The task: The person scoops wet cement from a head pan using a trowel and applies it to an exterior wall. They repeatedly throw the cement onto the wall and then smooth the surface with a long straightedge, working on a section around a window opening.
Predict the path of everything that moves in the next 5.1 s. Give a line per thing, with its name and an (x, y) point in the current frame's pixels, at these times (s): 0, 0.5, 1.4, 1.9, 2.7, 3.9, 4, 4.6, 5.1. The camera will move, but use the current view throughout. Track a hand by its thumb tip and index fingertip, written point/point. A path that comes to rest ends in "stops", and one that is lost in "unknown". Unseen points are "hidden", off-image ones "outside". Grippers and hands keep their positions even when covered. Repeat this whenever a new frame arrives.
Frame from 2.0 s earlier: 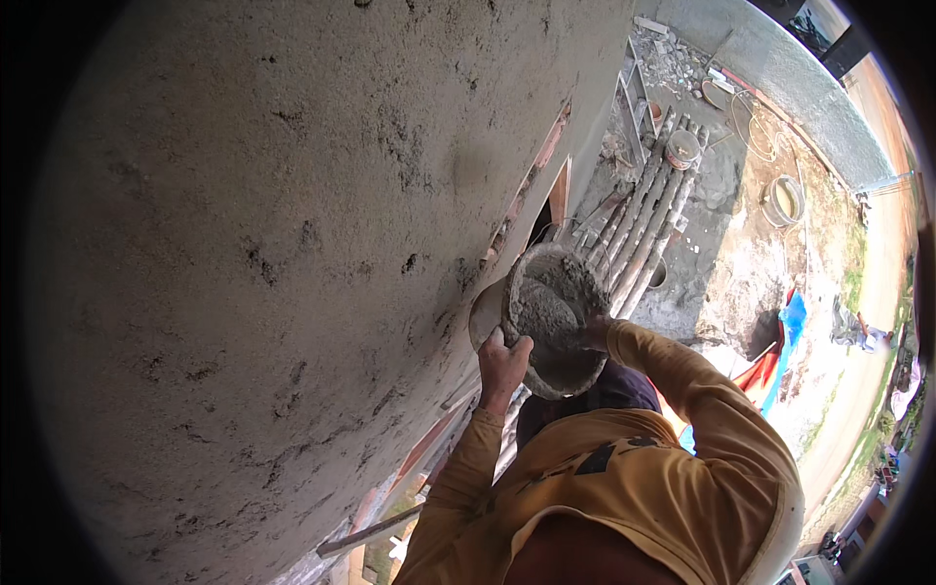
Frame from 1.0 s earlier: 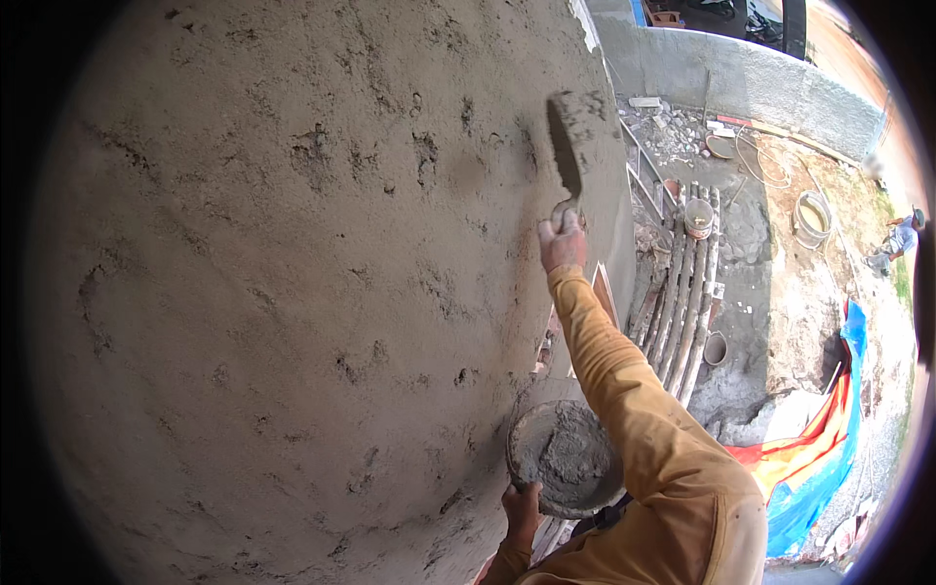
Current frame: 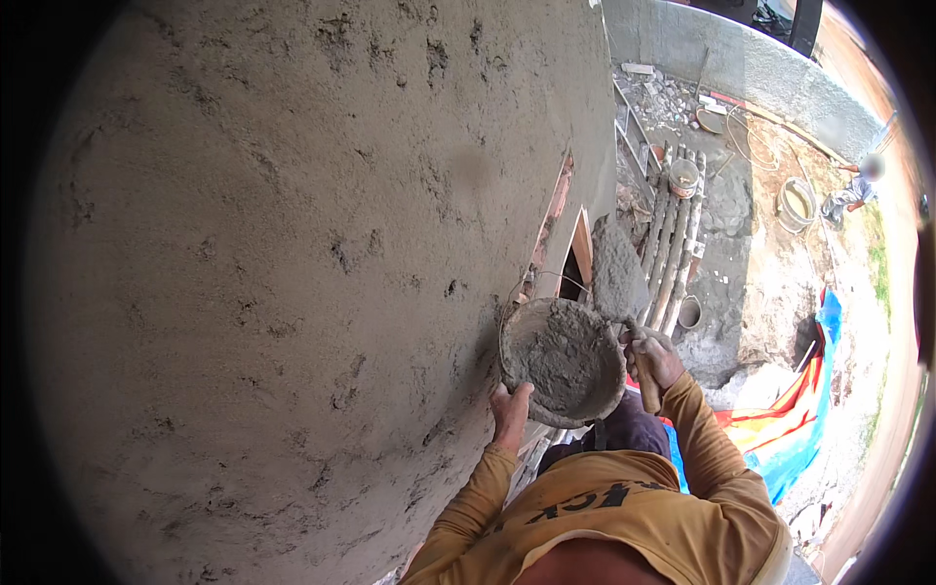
cement-coated mortar bucket: (562, 361) (554, 396) (556, 381) (556, 381) (558, 390) (554, 371) (548, 378) (552, 385) (568, 388)
wooden-handled trowel: (622, 295) (765, 129) (569, 393) (757, 181) (574, 342) (630, 284) (686, 217) outside (579, 342)
left hand: (528, 387)/(518, 375) (518, 419)/(513, 411) (522, 402)/(516, 401) (519, 404)/(513, 396) (527, 410)/(517, 399) (517, 392)/(506, 382) (512, 398)/(502, 390) (521, 411)/(504, 409) (536, 396)/(520, 391)
right hand: (641, 337)/(626, 339) (671, 129)/(695, 126) (603, 412)/(605, 416) (738, 216)/(721, 205) (611, 371)/(612, 359) (639, 326)/(624, 328) (680, 260)/(659, 258) outside (615, 362)/(616, 356)

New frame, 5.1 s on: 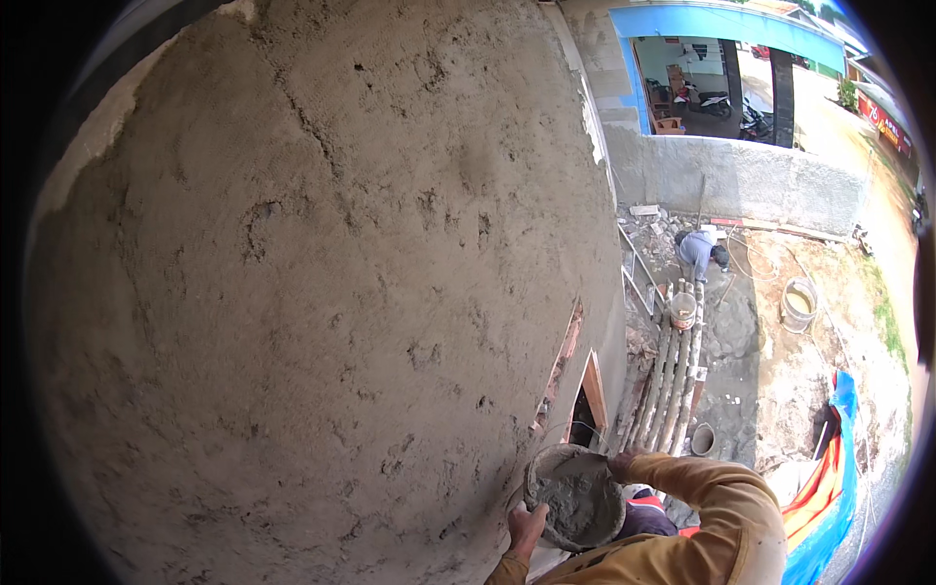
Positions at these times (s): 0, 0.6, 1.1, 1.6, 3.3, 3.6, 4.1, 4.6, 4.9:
cement-coated mortar bucket: (575, 497) (574, 477) (565, 498) (576, 484) (560, 513) (554, 519) (558, 504) (571, 489) (574, 484)
wooden-handled trowel: (585, 462) (622, 398) (737, 127) (582, 446) (511, 275) (558, 469) (573, 522) (594, 472) (577, 524)
left hand: (545, 504)/(531, 503) (541, 498)/(527, 491) (538, 518)/(521, 518) (551, 505)/(543, 504) (532, 536)/(528, 534) (523, 536)/(518, 530) (528, 514)/(519, 520) (545, 499)/(535, 503) (544, 495)/(536, 498)
right hand: (619, 476)/(620, 472) (637, 429)/(624, 435) (675, 136)/(688, 137) (616, 462)/(612, 453) (535, 321)/(544, 309) (589, 506)/(591, 499) (602, 533)/(606, 529) (618, 492)/(625, 488) (606, 532)/(606, 527)

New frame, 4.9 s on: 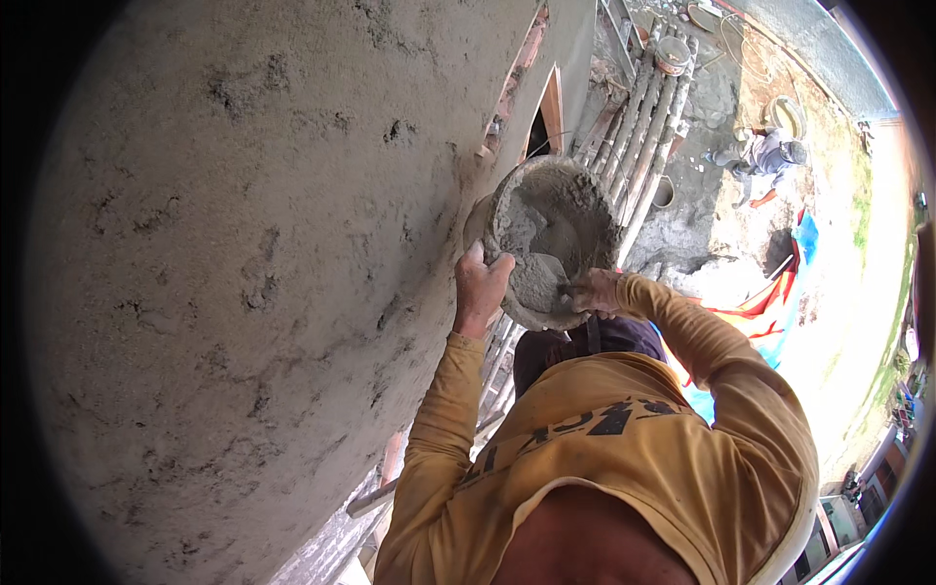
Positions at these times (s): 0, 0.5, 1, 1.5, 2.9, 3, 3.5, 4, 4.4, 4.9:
cement-coated mortar bucket: (547, 241) (532, 259) (505, 302) (499, 303) (516, 280) (500, 285) (511, 296) (514, 299) (521, 288) (529, 292)
wooden-handled trowel: (547, 287) (592, 224) hidden (482, 212) (605, 209) (738, 131) hidden (552, 269) (537, 268) (565, 240)
left hand: (507, 256)/(497, 258) (491, 279)/(486, 270) (470, 324)/(463, 317) (466, 322)/(458, 312) (471, 301)/(461, 283) (456, 306)/(446, 289) (471, 317)/(460, 308) (475, 317)/(473, 306) (474, 299)/(468, 295) (493, 296)/(483, 292)
right hand: (581, 305)/(581, 296) (613, 280)/(595, 277) unknown

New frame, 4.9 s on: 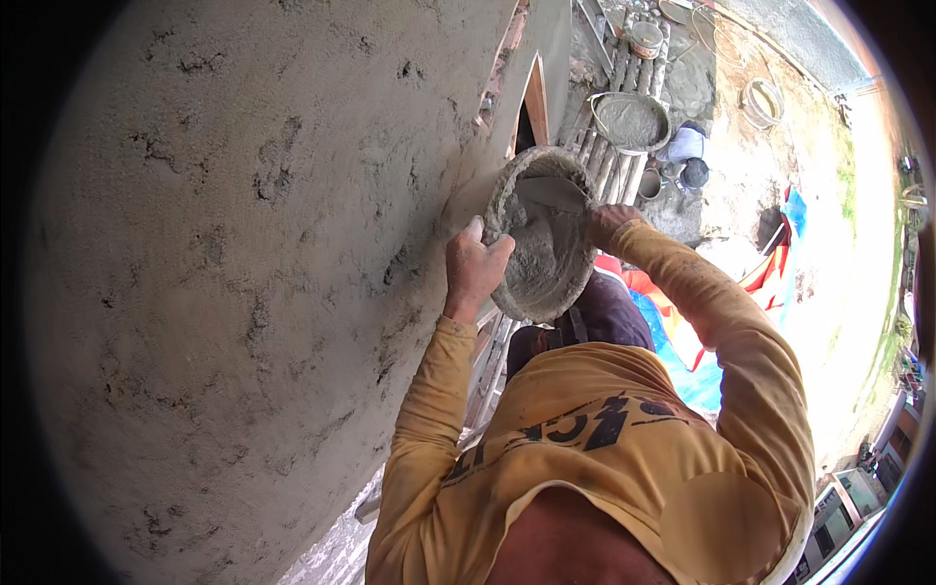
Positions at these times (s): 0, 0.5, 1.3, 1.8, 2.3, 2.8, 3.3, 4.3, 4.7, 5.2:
cement-coated mortar bucket: (535, 234) (529, 235) (507, 286) (518, 278) (540, 236) (539, 228) (506, 248) (522, 247) (524, 233) (536, 242)
wooden-handled trowel: (562, 195) (526, 275) (782, 77) (531, 225) (562, 224) (534, 258) (770, 65) (524, 228) (531, 250) (526, 277)
left hand: (500, 240)/(489, 240) (482, 246)/(476, 241) (469, 311)/(461, 299) (481, 292)/(473, 289) (506, 244)/(489, 248) (487, 237)/(479, 233) (465, 272)/(452, 264) (469, 263)/(461, 266) (486, 241)/(474, 244) (496, 245)/(482, 245)
right hand: (590, 230)/(597, 231) (564, 305)/(571, 307) (696, 57)/(713, 50) (574, 270)/(580, 259) (593, 259)/(600, 256) (568, 300)/(568, 300) (718, 80)/(708, 71) (560, 267)/(564, 258) (568, 285)/(571, 276) (560, 302)/(564, 295)

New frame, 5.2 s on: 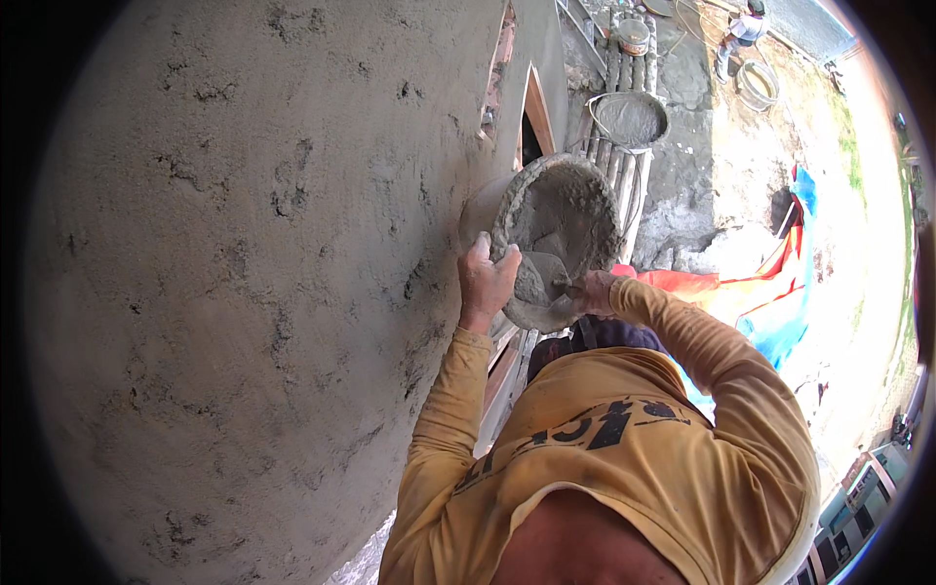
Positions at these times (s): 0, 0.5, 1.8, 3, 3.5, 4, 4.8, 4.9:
cement-coated mortar bucket: (550, 241) (533, 233) (530, 258) (541, 244) (523, 237) (533, 264) (536, 242) (536, 240)
wooden-handled trowel: (546, 279) (586, 195) (522, 226) (544, 287) (636, 60) hidden (555, 263) (565, 223)
left hand: (511, 248)/(498, 249) (490, 260)/(479, 251) (484, 279)/(479, 277) (491, 255)/(485, 253) (478, 262)/(468, 255) (487, 291)/(482, 288) (486, 259)/(480, 255) (493, 254)/(485, 252)
right hand: (581, 301)/(584, 294) (609, 245)/(603, 253) (561, 268)/(564, 262) (579, 322)/(581, 320) (643, 128)/(609, 117) outside (600, 274)/(601, 264) (606, 258)/(609, 249)

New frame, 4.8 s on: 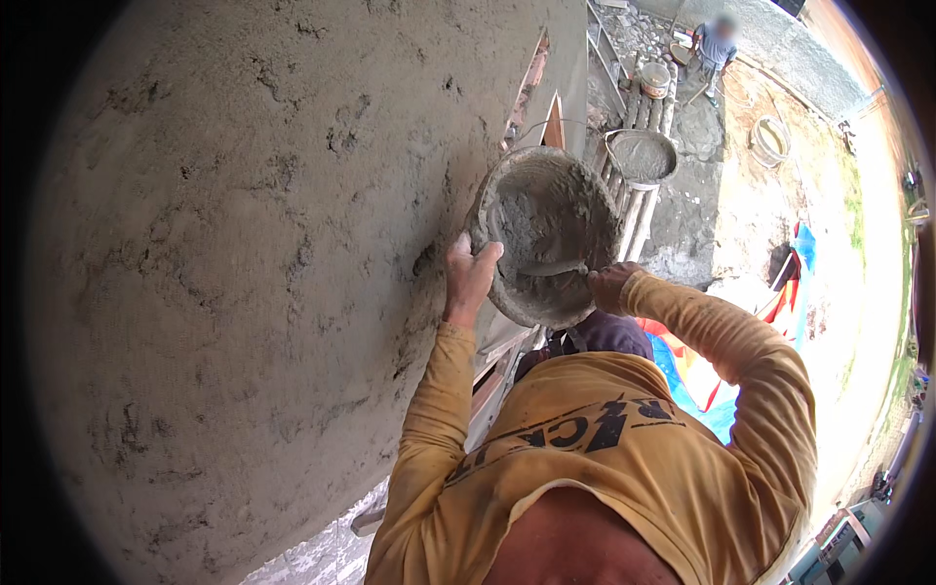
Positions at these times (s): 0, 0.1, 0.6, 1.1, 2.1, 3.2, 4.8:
cement-coated mortar bucket: (544, 235) (544, 234) (563, 235) (561, 212) (537, 264) (558, 227) (530, 264)
wooden-handled trowel: (557, 268) (571, 231) (592, 221) (555, 257) hidden (563, 235) (575, 148)
left hand: (497, 244)/(491, 242) (504, 240)/(497, 240) (531, 236)/(518, 233) (513, 219)/(505, 214) (491, 288)/(483, 286) (534, 231)/(521, 234) (492, 282)/(482, 275)
right hand: (599, 281)/(601, 273) (606, 266)/(609, 261) (610, 267)/(619, 266) (576, 304)/(575, 307) outside (591, 276)/(599, 277) (567, 215)/(579, 209)

